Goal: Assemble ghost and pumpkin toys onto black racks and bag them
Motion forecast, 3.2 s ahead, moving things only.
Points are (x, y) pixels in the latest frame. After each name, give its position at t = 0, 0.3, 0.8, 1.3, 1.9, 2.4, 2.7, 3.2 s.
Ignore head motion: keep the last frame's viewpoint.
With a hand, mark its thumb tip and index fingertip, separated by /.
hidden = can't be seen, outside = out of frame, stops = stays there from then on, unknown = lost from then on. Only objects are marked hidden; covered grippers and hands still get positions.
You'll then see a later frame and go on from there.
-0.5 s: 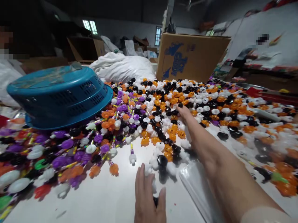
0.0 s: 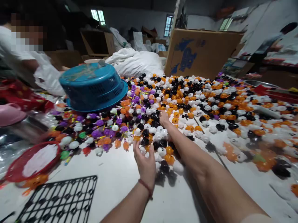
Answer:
black pumpkin toy head: hidden hidden (131, 171) (131, 171) (164, 222) outside outside outside
orange toy stem piece: hidden hidden hidden (108, 187) outside outside outside outside
small black toy piece: hidden hidden hidden hidden (134, 169) (127, 187) outside outside
left hand: (152, 146)/(141, 141) (145, 149)/(137, 144) (117, 153)/(115, 145) (112, 192)/(112, 185) (138, 174)/(136, 161) (132, 195)/(131, 188) (131, 221)/(133, 222) outside

